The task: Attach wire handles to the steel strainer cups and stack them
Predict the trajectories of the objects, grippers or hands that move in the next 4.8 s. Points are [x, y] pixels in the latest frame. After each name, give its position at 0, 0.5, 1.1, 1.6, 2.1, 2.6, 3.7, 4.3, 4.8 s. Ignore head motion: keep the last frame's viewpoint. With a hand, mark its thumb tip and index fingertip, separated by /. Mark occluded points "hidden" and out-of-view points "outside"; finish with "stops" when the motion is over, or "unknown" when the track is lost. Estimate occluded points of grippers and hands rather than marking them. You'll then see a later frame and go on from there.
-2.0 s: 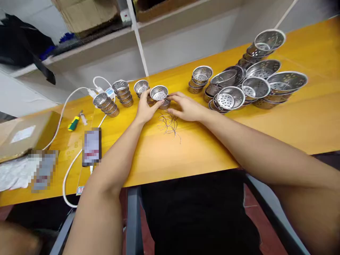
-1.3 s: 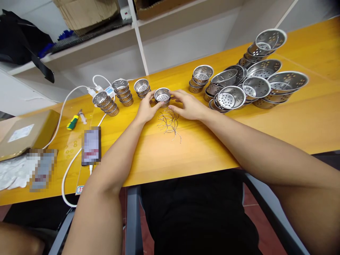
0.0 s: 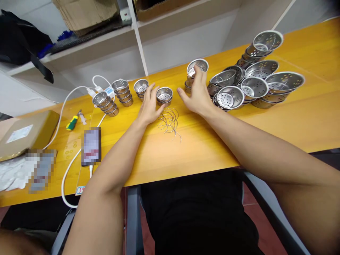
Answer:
steel strainer cup: [197, 69] [162, 95] [164, 96] [167, 96] [167, 97] [164, 99] [154, 91] [160, 91] [162, 92]
left hand: [170, 106]/[161, 87] [172, 105]/[161, 84] [171, 105]/[165, 85] [171, 103]/[167, 85] [170, 105]/[166, 86] [170, 111]/[162, 89] [164, 98]/[150, 81] [164, 100]/[155, 86] [165, 100]/[157, 90]
right hand: [175, 90]/[188, 62] [165, 110]/[159, 95] [163, 109]/[160, 90] [161, 105]/[160, 95] [163, 101]/[166, 100] [167, 111]/[165, 105] [172, 120]/[176, 114] [167, 105]/[167, 89] [167, 107]/[163, 89]

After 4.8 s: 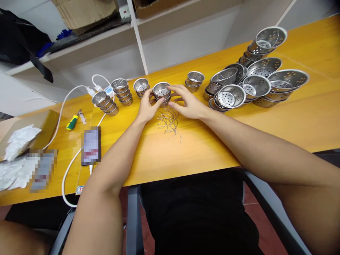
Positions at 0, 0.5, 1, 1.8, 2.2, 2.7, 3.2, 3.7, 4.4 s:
steel strainer cup: [161, 91] [164, 81] [164, 81] [164, 81] [164, 81] [164, 81] [164, 81] [164, 81] [166, 86]
steel strainer cup: [195, 79] [195, 79] [192, 78] [162, 94] [164, 98] [163, 99] [162, 98] [153, 93] [149, 88]
left hand: [164, 99]/[157, 89] [164, 100]/[156, 87] [162, 100]/[162, 102] [171, 108]/[158, 80] [170, 110]/[163, 88] [167, 111]/[165, 90] [170, 110]/[164, 91] [163, 101]/[148, 84] [152, 94]/[145, 82]
right hand: [167, 106]/[163, 88] [167, 101]/[167, 81] [172, 96]/[177, 85] [166, 107]/[160, 100] [167, 113]/[161, 109] [165, 109]/[162, 105] [165, 107]/[167, 105] [170, 121]/[172, 117] [168, 100]/[164, 87]

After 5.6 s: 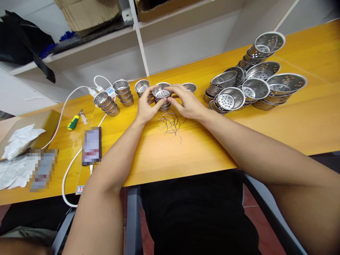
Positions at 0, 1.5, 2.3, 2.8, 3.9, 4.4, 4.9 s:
steel strainer cup: [162, 92] [165, 76] stops
steel strainer cup: [189, 88] [181, 75] [165, 92] [163, 94] [135, 85] [142, 84] [147, 87]
stack of steel strainer cups: [142, 88] [142, 88] [142, 88] [142, 88] [142, 88] [142, 88] [152, 100]
left hand: [165, 102]/[159, 86] [158, 94]/[144, 79] [166, 101]/[167, 84] [163, 105]/[164, 89] [137, 86]/[139, 81] [147, 89]/[135, 80] [149, 90]/[141, 84]
right hand: [167, 100]/[161, 90] [172, 90]/[174, 86] [165, 112]/[160, 100] [166, 107]/[167, 103] [168, 121]/[169, 117] [165, 114]/[162, 102] [165, 113]/[163, 103]

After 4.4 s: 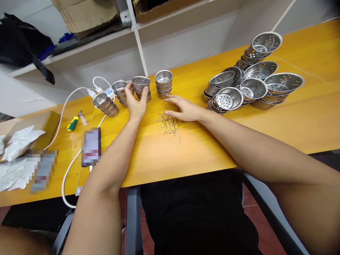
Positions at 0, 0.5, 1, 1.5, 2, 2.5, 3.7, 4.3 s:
steel strainer cup: [141, 85] [145, 87] [150, 87] [157, 87] [160, 90] [161, 93] [154, 92] [149, 89]
stack of steel strainer cups: [146, 96] [149, 101] [161, 103] [163, 103] [161, 105] [160, 104] [154, 102] [151, 98]
left hand: [146, 90]/[134, 81] [148, 91]/[140, 85] [149, 92]/[146, 85] [157, 96]/[152, 84] [163, 100]/[156, 89] [167, 107]/[161, 92] [162, 104]/[153, 91] [157, 100]/[143, 82]
right hand: [163, 114]/[161, 102] [164, 114]/[161, 104] [164, 107]/[159, 101] [163, 105]/[163, 104] [161, 104]/[163, 85] [161, 103]/[156, 91] [162, 110]/[157, 86] [161, 110]/[157, 89]

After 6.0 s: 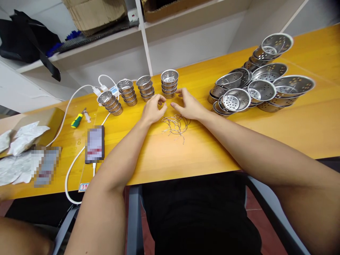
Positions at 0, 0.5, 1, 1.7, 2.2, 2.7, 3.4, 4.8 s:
steel strainer cup: [236, 100] [236, 100] [236, 99] [218, 87] [169, 100] [166, 102] [167, 101] [172, 100]
steel strainer cup: hidden hidden [226, 105] [208, 92] hidden hidden hidden [164, 106]
left hand: [164, 104]/[165, 103] [167, 107]/[169, 105] [167, 108]/[169, 105] [168, 108]/[168, 99] [175, 110]/[168, 90] [169, 113]/[165, 94] [168, 113]/[169, 92] [177, 111]/[171, 93]
right hand: [168, 106]/[171, 94] [166, 108]/[167, 96] [225, 109]/[243, 89] [206, 106]/[214, 78] [163, 112]/[167, 87] [168, 110]/[165, 107] [169, 110]/[168, 105] [165, 110]/[166, 89]

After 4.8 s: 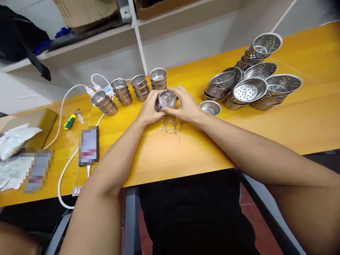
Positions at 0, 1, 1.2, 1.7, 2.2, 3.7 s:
steel strainer cup: [167, 100] [166, 102] [168, 103] [163, 100] [163, 100] [158, 97]
steel strainer cup: [159, 106] hidden hidden [174, 100] stops
left hand: [172, 111]/[166, 92] [173, 114]/[166, 88] [175, 115]/[169, 90] [170, 110]/[165, 90] [170, 112]/[167, 91] [161, 98]/[159, 96]
right hand: [161, 110]/[161, 88] [165, 108]/[166, 93] [169, 108]/[168, 95] [169, 107]/[166, 103] [167, 109]/[166, 107] [166, 123]/[164, 119]

